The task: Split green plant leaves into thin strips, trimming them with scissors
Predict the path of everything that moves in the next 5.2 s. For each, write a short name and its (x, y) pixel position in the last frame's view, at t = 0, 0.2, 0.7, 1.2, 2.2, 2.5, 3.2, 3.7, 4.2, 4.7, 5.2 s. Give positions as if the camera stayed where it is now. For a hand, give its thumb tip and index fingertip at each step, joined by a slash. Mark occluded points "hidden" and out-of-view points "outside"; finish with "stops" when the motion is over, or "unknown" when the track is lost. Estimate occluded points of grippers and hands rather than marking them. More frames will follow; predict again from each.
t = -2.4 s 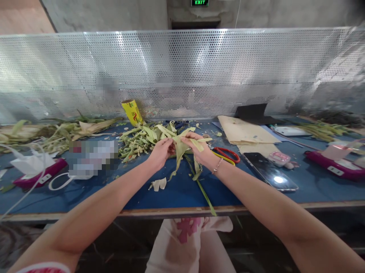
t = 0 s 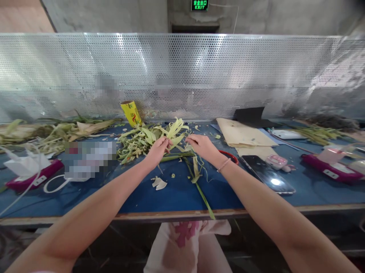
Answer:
bunch of pale green husk leaves: (172, 135) (180, 135) (161, 130) (177, 137) (167, 138) (176, 141) (176, 139) stops
thin twine string: (204, 167) (204, 167) (199, 159) (188, 154) (192, 141) (182, 152) (179, 152) (180, 153) (180, 154) (180, 155) (178, 158)
left hand: (169, 140)/(170, 144) (176, 143)/(177, 148) (160, 131)/(159, 134) (175, 143)/(174, 149) (165, 139)/(167, 142) (178, 150)/(173, 152) (172, 140)/(172, 146) (175, 144)/(172, 148) (177, 144)/(173, 149) (176, 142)/(173, 146) (173, 143)/(173, 144)
right hand: (187, 140)/(188, 146) (183, 143)/(181, 149) (193, 150)/(197, 157) (189, 142)/(186, 148) (199, 128)/(196, 128) (179, 148)/(180, 154) (179, 146)/(178, 152) (177, 147)/(186, 151) (178, 147)/(185, 151) (180, 145)/(181, 147) (179, 148)/(176, 147)

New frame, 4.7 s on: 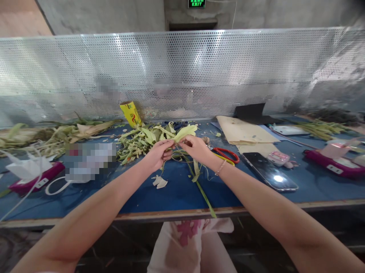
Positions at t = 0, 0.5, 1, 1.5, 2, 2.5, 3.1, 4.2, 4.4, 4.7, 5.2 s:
bunch of pale green husk leaves: (179, 137) (177, 136) (178, 138) (178, 138) (178, 138) (177, 139) (177, 138) (175, 138) (176, 137) (175, 136) (171, 136)
left hand: (176, 142)/(173, 146) (173, 142)/(172, 144) (177, 144)/(179, 144) (178, 145)/(179, 144) (178, 142)/(179, 143) (178, 144)/(179, 142) (179, 146)/(176, 145) (169, 138)/(167, 142) (169, 138)/(167, 142) (175, 143)/(170, 144) (171, 144)/(167, 143)
right hand: (179, 144)/(180, 146) (179, 148)/(175, 146) (180, 144)/(177, 143) (182, 142)/(177, 142) (179, 144)/(176, 146) (180, 142)/(181, 146) (178, 143)/(179, 148) (179, 143)/(175, 145) (178, 143)/(174, 141) (179, 143)/(175, 141) (179, 146)/(172, 144)

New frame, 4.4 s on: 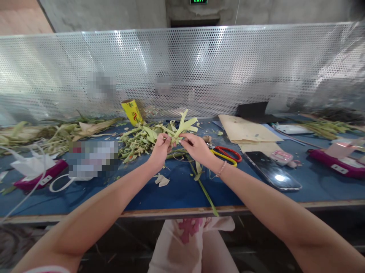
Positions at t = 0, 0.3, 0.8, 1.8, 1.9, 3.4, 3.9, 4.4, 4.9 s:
bunch of pale green husk leaves: (178, 135) (177, 134) (173, 134) (174, 141) (173, 141) (173, 142) (179, 144) stops
thin twine string: (180, 157) (181, 157) (181, 159) (179, 158) (179, 158) (180, 160) (182, 149) stops
left hand: (171, 137)/(168, 140) (177, 141)/(172, 143) (173, 142)/(169, 142) (166, 135)/(166, 137) (166, 135)/(165, 137) (169, 138)/(167, 141) (183, 148)/(177, 145) (183, 148)/(182, 147) (181, 147)/(180, 149)
right hand: (180, 141)/(176, 139) (181, 141)/(177, 139) (181, 145)/(174, 142) (179, 146)/(175, 150) (179, 146)/(174, 150) (181, 155)/(184, 161) (185, 145)/(185, 149) (184, 143)/(181, 147) (185, 143)/(183, 144)

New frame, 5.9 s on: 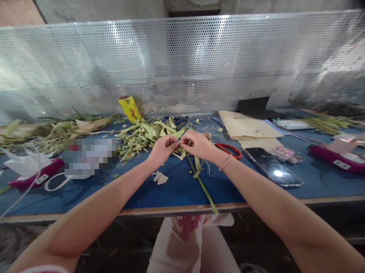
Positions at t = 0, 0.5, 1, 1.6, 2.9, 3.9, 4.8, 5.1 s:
left hand: (181, 143)/(176, 145) (183, 145)/(178, 145) (181, 147)/(178, 146) (179, 146)/(180, 148) (176, 140)/(174, 143) (171, 141)/(169, 147) (169, 144)/(170, 148) (170, 144)/(170, 148)
right hand: (184, 145)/(184, 146) (182, 147)/(184, 145) (183, 147)/(185, 149) (182, 148)/(180, 146) (188, 141)/(187, 144) (185, 147)/(192, 151) stops

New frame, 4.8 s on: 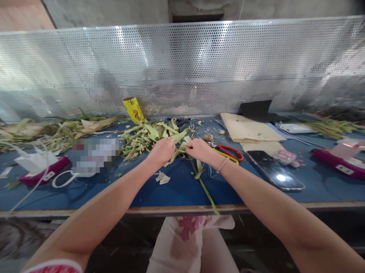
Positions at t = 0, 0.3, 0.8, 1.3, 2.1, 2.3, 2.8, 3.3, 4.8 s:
bunch of pale green husk leaves: (178, 143) (178, 144) (179, 143) (180, 143) (171, 132) (171, 132) (168, 132) (165, 132) (161, 131)
scissors with red and yellow handles: (224, 153) (224, 153) (224, 153) (224, 153) (220, 151) (220, 151) (216, 141) (200, 130) (192, 140)
thin twine string: (181, 149) (181, 149) (183, 145) (186, 149) (178, 159) (178, 158) (176, 158) (174, 161) (175, 175)
left hand: (172, 144)/(173, 149) (173, 145)/(173, 149) (181, 145)/(173, 154) (186, 150)/(181, 151) (171, 136)/(173, 137) (171, 137)/(172, 137) (166, 134)/(171, 134) (159, 128)/(165, 132) (156, 127)/(167, 123)
right hand: (188, 149)/(195, 152) (188, 149)/(194, 152) (186, 141)/(193, 150) (189, 135)/(190, 143) unknown

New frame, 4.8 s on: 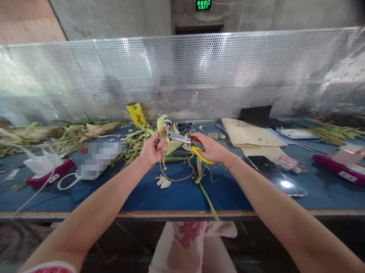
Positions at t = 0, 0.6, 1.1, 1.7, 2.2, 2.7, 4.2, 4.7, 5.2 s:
left hand: (158, 132)/(168, 128) (160, 133)/(170, 130) (161, 134)/(171, 131) (161, 134)/(169, 132) (162, 134)/(164, 133) (162, 134)/(165, 134) (164, 136)/(164, 135) stops
right hand: (194, 150)/(189, 137) (194, 151)/(187, 138) (194, 149)/(189, 138) (196, 148)/(192, 139) (198, 147)/(195, 132) (199, 145)/(196, 130) (198, 145)/(194, 133) stops

